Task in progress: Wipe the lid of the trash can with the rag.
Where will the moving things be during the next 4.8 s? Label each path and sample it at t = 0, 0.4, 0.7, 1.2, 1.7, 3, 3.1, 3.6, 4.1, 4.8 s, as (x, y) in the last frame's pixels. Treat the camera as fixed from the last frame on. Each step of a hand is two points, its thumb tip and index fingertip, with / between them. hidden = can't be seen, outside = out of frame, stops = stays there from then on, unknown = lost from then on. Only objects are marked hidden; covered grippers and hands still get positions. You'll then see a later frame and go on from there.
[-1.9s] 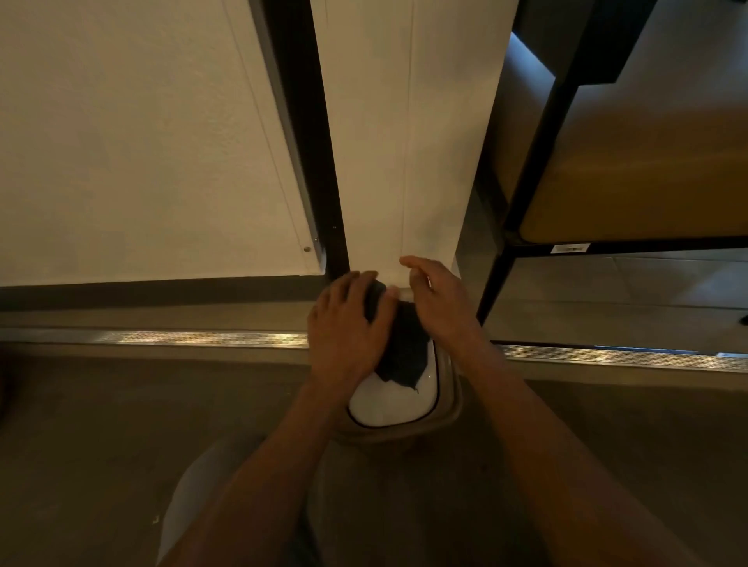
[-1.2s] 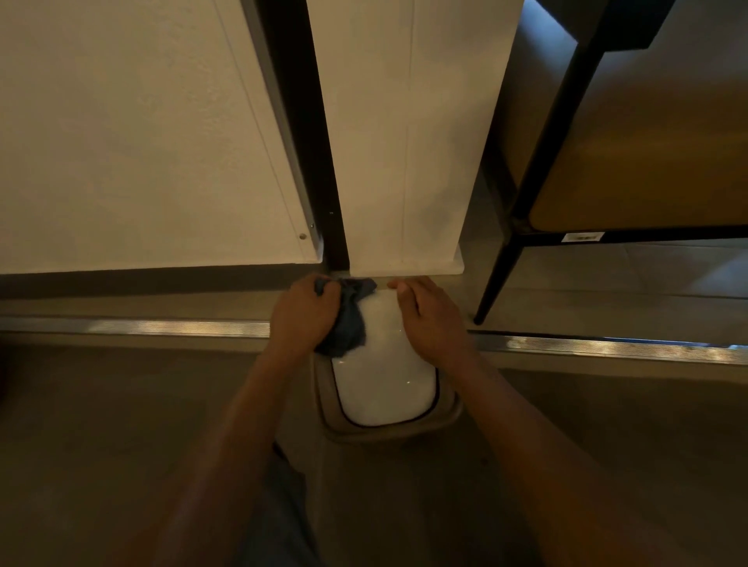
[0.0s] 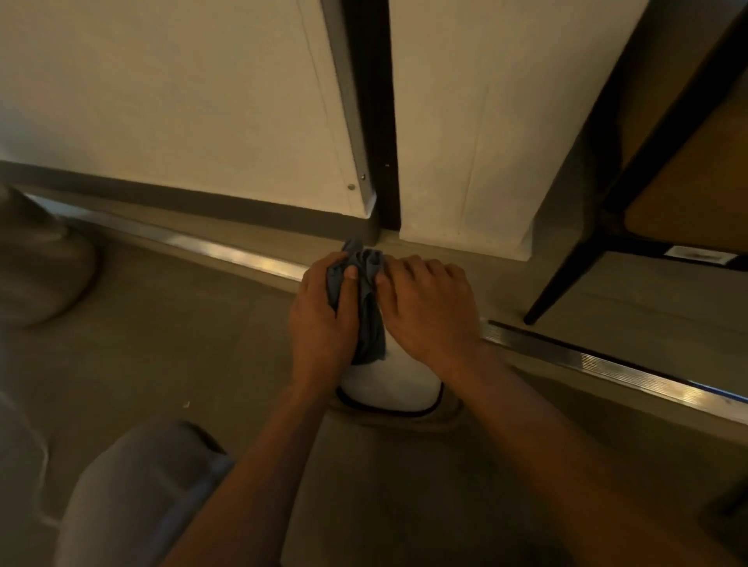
blue-grey rag: (360, 299) (345, 361) (338, 324) (346, 392) (371, 412) (327, 314) (336, 311) (352, 288) (354, 279) (338, 308)
left hand: (348, 270)/(346, 257) (330, 354)/(313, 334) (312, 290)/(315, 284) (331, 390)/(306, 372) (378, 413)/(327, 410) (317, 268)/(324, 279) (334, 278)/(323, 272) (357, 252)/(346, 259) (351, 248)/(341, 256) (328, 282)/(322, 272)
right hand: (385, 276)/(393, 275) (384, 275)/(395, 277) (382, 277)/(391, 274) (378, 282)/(392, 270) (365, 291)/(392, 267) (376, 283)/(387, 273) (379, 280)/(389, 274) stops

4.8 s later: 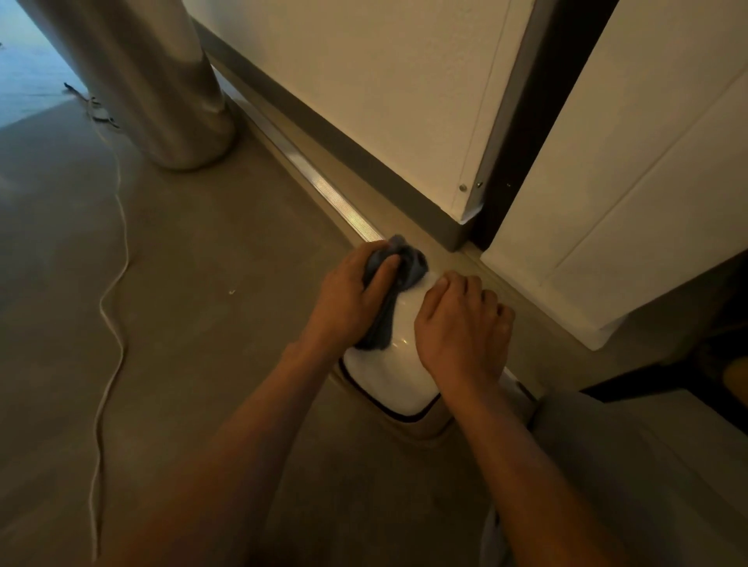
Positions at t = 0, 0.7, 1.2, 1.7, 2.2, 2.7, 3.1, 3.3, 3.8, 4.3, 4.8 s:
blue-grey rag: (389, 284) (424, 278) (379, 277) (362, 297) (359, 312) (386, 297) (375, 299) (407, 281) (427, 285) (441, 309) (426, 301)
left hand: (394, 258)/(395, 246) (451, 245)/(434, 255) (385, 237)/(393, 253) (363, 263)/(376, 265) (356, 285)/(365, 274) (390, 279)/(396, 261) (380, 278)/(385, 265) (431, 240)/(431, 254) (454, 270)/(461, 263) (448, 315)/(466, 262) (426, 251)/(448, 234)
right hand: (444, 284)/(445, 290) (439, 284)/(445, 289) (443, 282)/(445, 286) (443, 279)/(446, 290) (446, 278)/(447, 285) (460, 281)/(460, 287) (498, 314)/(495, 299) (504, 322)/(495, 305) (505, 331)/(499, 316) (531, 339)/(526, 319) (442, 279)/(478, 276)

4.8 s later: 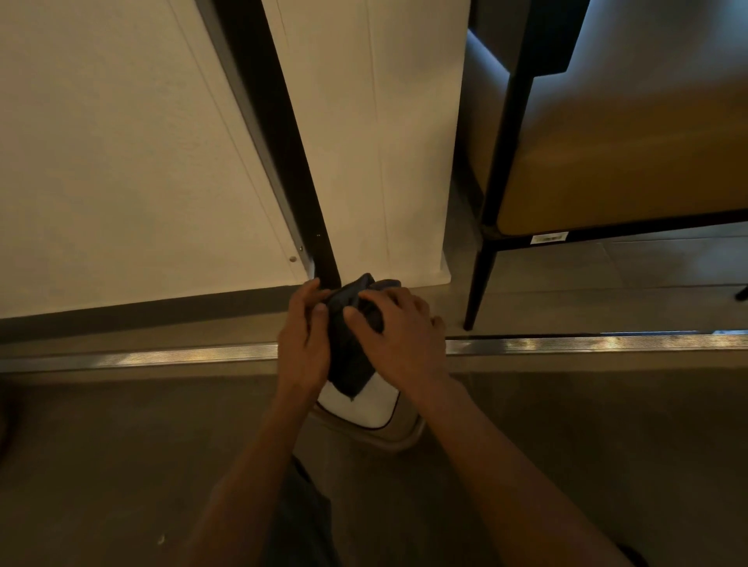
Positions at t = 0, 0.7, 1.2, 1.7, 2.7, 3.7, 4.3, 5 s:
blue-grey rag: (353, 333) (388, 321) (418, 332) (414, 321) (390, 302) (424, 315) (435, 322) (452, 351)
left hand: (321, 306)/(323, 286) (343, 298)/(349, 280) (338, 301)/(347, 293) (349, 307)/(344, 293) (349, 311)/(354, 298) (351, 314)/(354, 297) (360, 313)/(361, 297) (354, 325)/(342, 305)
right hand: (351, 309)/(364, 291) (393, 297)/(392, 292) (437, 329)/(437, 318) (427, 304)/(426, 296) (369, 321)/(376, 309) (424, 284)/(416, 296) (443, 291)/(431, 304) (467, 327)/(454, 328)

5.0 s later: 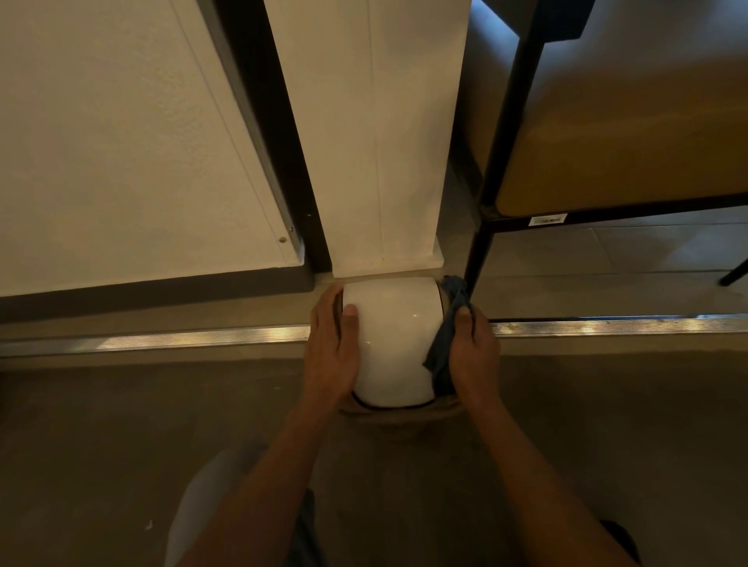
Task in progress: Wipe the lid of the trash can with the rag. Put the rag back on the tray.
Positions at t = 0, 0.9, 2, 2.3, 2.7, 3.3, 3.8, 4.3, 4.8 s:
blue-grey rag: (448, 334) (471, 321) hidden hidden hidden hidden hidden hidden hidden
right hand: (464, 310)/(450, 311) (490, 300)/(476, 300) unknown

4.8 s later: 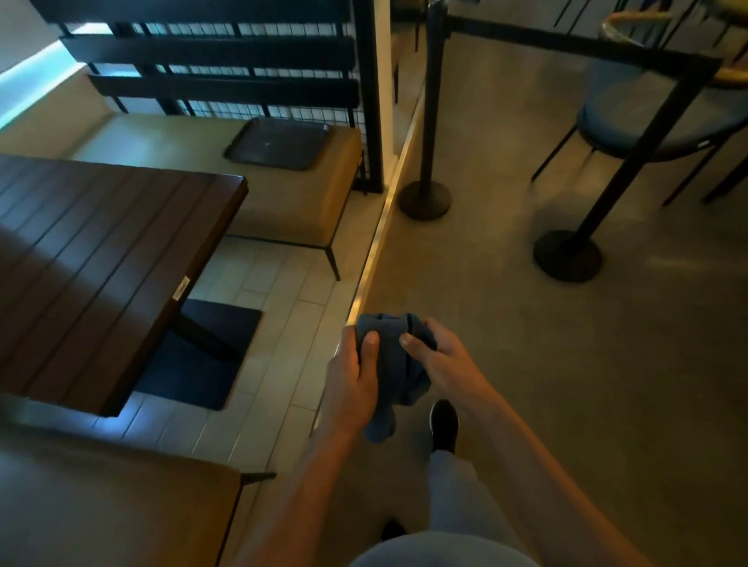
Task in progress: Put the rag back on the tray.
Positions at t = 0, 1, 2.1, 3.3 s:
blue-grey rag: (393, 365) (408, 168) (350, 87) (292, 124)
left hand: (373, 336)/(380, 337) (394, 153)/(395, 159) (337, 81)/(340, 89) (283, 119)/(285, 123)
right hand: (401, 334)/(399, 333) (409, 154)/(407, 157) (344, 81)/(341, 83) (287, 122)/(287, 126)

